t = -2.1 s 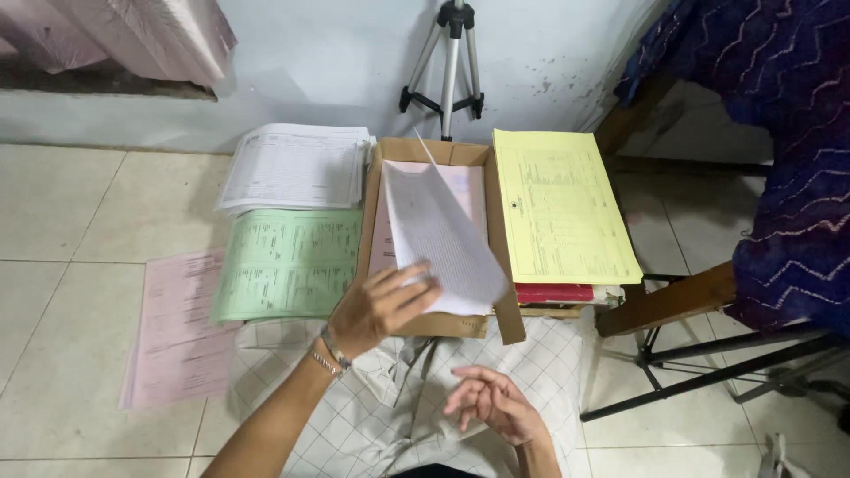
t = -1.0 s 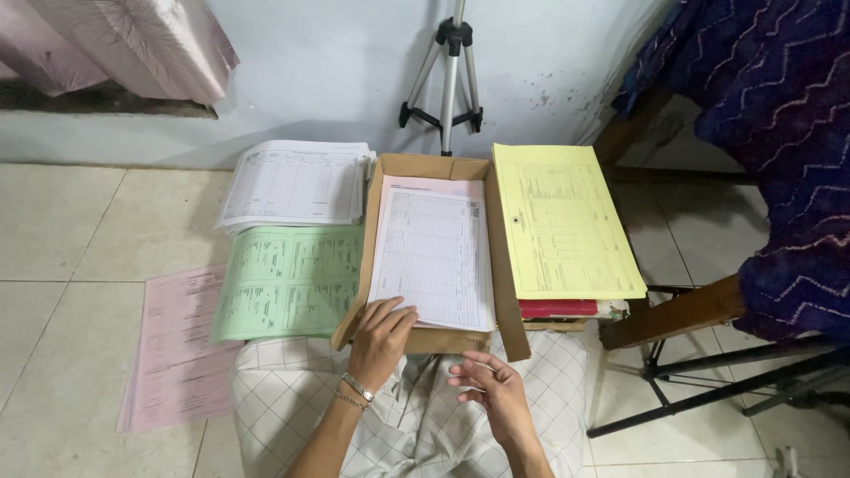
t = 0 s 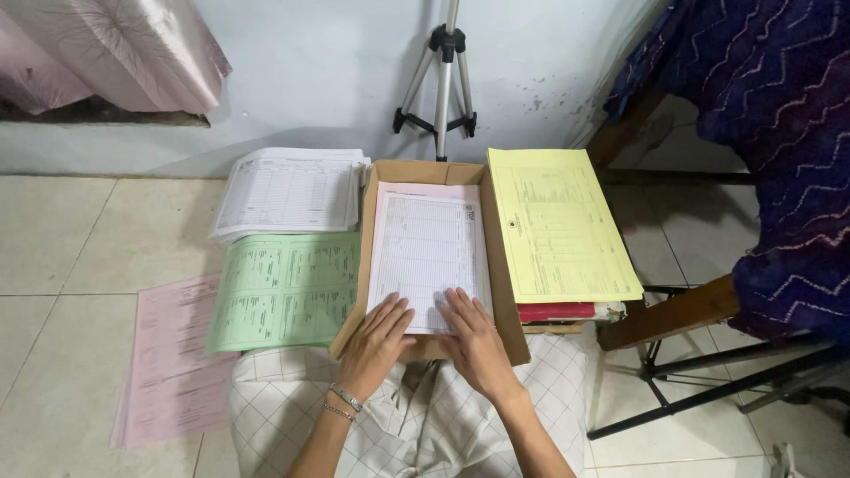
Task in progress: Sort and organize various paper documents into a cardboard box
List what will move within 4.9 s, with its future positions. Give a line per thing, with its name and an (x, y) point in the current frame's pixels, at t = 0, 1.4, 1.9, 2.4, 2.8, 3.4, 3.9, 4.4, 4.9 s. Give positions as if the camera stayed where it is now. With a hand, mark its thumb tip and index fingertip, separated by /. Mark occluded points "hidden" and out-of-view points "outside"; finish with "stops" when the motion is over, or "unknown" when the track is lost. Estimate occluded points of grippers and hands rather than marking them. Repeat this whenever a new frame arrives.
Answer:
yellow printed form: (560, 222) (560, 222) (560, 222) (560, 222) (560, 222) (559, 223) (552, 231) (476, 227) (422, 255)
left hand: (412, 342)/(412, 309) (482, 407)/(471, 390) (478, 424)/(470, 417) (517, 455)/(508, 443) (417, 369)/(406, 368) (414, 381)/(414, 387) (399, 385)/(409, 383) (404, 382)/(415, 379) (366, 397)/(380, 401)
right hand: (441, 335)/(438, 304) (428, 359)/(417, 335) (485, 386)/(481, 414) unknown

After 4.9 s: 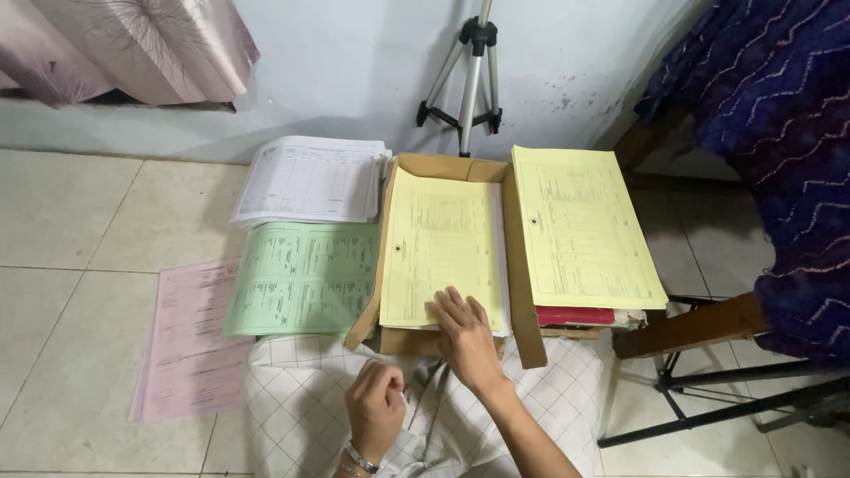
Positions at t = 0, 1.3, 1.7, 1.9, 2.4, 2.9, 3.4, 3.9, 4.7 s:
green printed form: (304, 278) (304, 278) (304, 278) (304, 278) (301, 281) (296, 281) (272, 276) (249, 274) (368, 220)
pink printed form: (194, 339) (194, 339) (194, 339) (194, 339) (194, 339) (194, 339) (191, 352) (184, 355) (161, 381)
left hand: (380, 388)/(394, 393) (242, 409)/(227, 378) (226, 413)/(225, 379) (231, 410)/(227, 379) (229, 395)/(228, 384) (232, 393)/(223, 392) (220, 400)/(212, 399) (180, 420)/(178, 412) (178, 425)/(149, 420)
right hand: (450, 335)/(429, 307) (384, 334)/(377, 310) (295, 360)/(274, 329) (302, 340)/(313, 315) (303, 340)/(316, 349) (297, 327)/(298, 343) (299, 325)/(260, 301) (288, 333)/(229, 313) (434, 259)/(451, 241)

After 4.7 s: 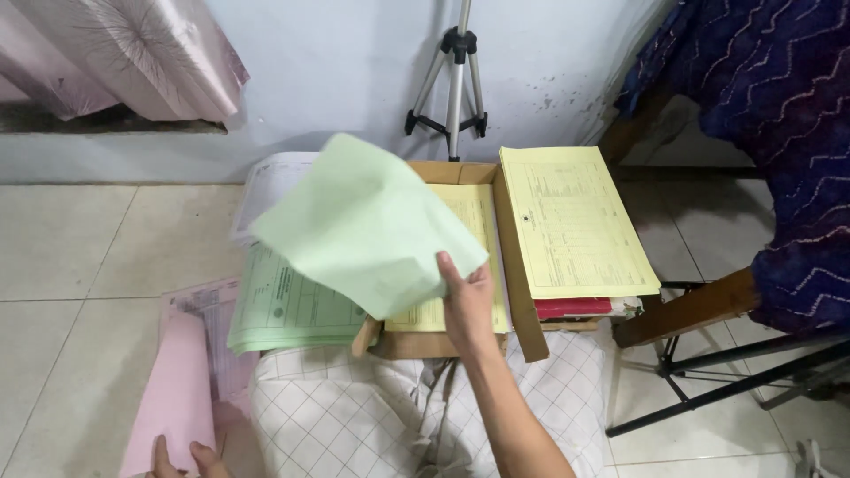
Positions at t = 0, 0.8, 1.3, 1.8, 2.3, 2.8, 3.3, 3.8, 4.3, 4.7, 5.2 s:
green printed form: (368, 226) (460, 274) (463, 263) hidden hidden hidden hidden hidden hidden hidden hidden
pink printed form: (173, 398) (248, 311) (394, 264) (447, 252) (448, 269) (447, 252) stops
left hand: (191, 442)/(162, 439) (276, 328)/(270, 292) (411, 312)/(450, 293) (465, 325)/(484, 310) (479, 359)/(483, 318) (470, 326)/(468, 310) (460, 324)/(468, 302) (457, 325)/(458, 307) (458, 324)/(457, 307) (457, 341)/(456, 324) (469, 388)/(471, 387)
right hand: (435, 258)/(449, 240) (471, 337)/(416, 301) (459, 337)/(431, 310) (452, 350)/(448, 324) (510, 355)/(513, 349) (499, 352)/(493, 341) (485, 337)/(477, 326) (472, 327)/(461, 308) (475, 329)/(467, 315) (470, 330)/(463, 315) (394, 259)/(384, 238)

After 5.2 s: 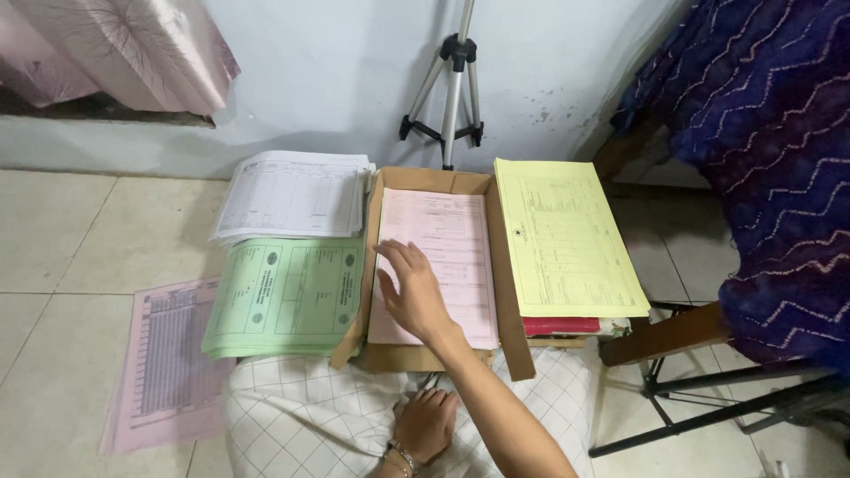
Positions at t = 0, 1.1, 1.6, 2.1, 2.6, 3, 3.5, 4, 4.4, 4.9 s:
white printed form: (294, 197) (294, 197) (291, 194) (289, 194) (293, 203) (293, 195) (267, 323) (242, 357) (378, 296) (435, 288)
left hand: (453, 407)/(456, 405) (454, 409)/(451, 408) (455, 411)/(451, 408) (454, 413)/(450, 410) (456, 409)/(457, 408) (395, 396)/(401, 385) (261, 352)/(237, 338) (241, 406)/(190, 372) (317, 359)/(296, 335) (425, 352)/(416, 336)
right hand: (382, 271)/(373, 249) (339, 213)/(334, 217) (337, 210)/(329, 206) (331, 214)/(328, 222) (337, 220)/(330, 227) (326, 229)/(317, 226) (292, 397)/(290, 400) (349, 368)/(359, 336) (449, 355)/(452, 358) (480, 328)/(489, 301)

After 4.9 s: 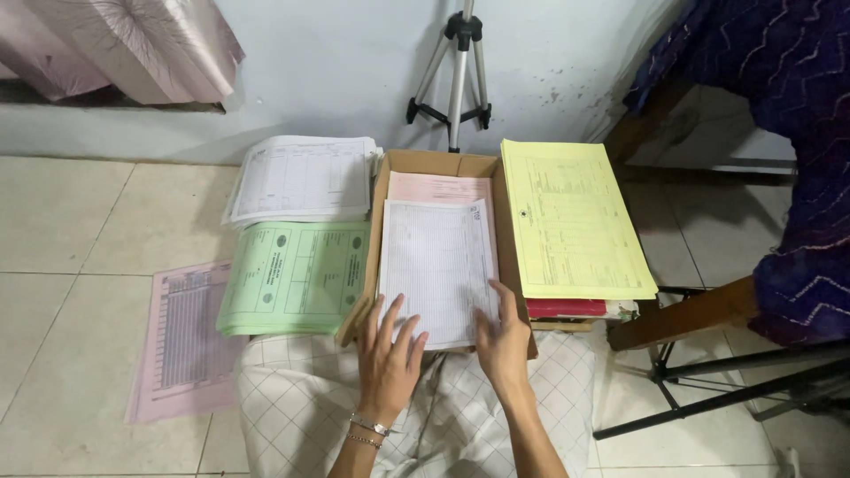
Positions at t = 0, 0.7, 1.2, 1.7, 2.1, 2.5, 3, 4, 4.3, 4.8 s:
yellow printed form: (575, 216) (575, 216) (575, 216) (571, 215) (571, 220) (571, 224) (547, 221) (436, 252) stops
left hand: (427, 336)/(418, 319) (414, 328)/(432, 313) (424, 326)/(434, 313) (424, 326)/(433, 314) (424, 326)/(433, 313) (424, 327)/(433, 314) (424, 327)/(432, 315) (416, 340)/(423, 329) (410, 337)/(417, 318) (515, 409)/(521, 384)
right hand: (482, 313)/(491, 286) (490, 328)/(499, 306) (576, 303)/(573, 279) (593, 291)/(585, 283) (596, 296)/(593, 285) (579, 295)/(591, 270) (549, 300)/(538, 296) (443, 330)/(431, 300) (430, 331)/(431, 301) (430, 329)/(434, 303)

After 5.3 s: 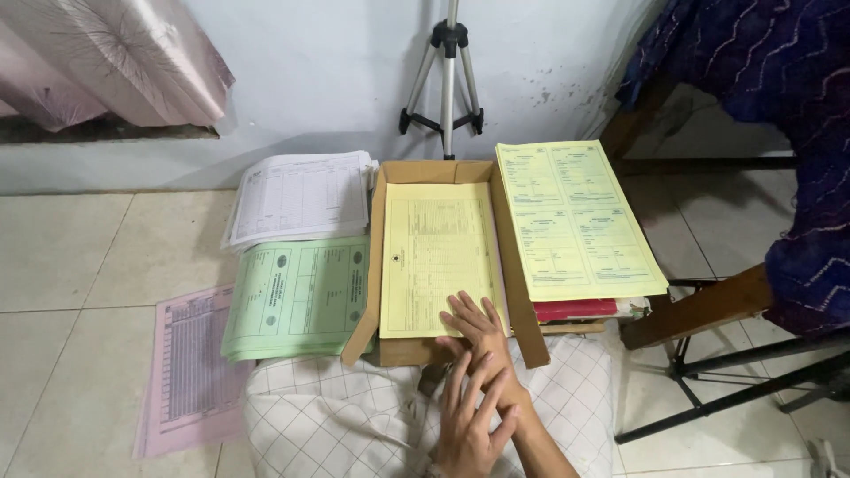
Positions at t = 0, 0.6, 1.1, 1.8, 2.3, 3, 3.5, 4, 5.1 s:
green form with oval logos: (297, 296) (297, 296) (297, 296) (297, 296) (297, 300) (298, 302) (298, 302) (299, 302) (289, 313)
left hand: (515, 403)/(508, 373) (515, 422)/(504, 411) (217, 436)/(214, 433) (237, 434)/(220, 411) (235, 433)/(236, 399) (241, 428)/(244, 402) (243, 422)/(246, 395) (234, 422)/(242, 409) (240, 413)/(234, 415)
right hand: (438, 343)/(440, 314) (437, 344)/(439, 317) (311, 375)/(299, 349) (322, 371)/(328, 350) (312, 368)/(322, 370) (315, 351)/(317, 357) (318, 349)/(317, 355) (326, 347)/(312, 364) (307, 342)/(303, 336)

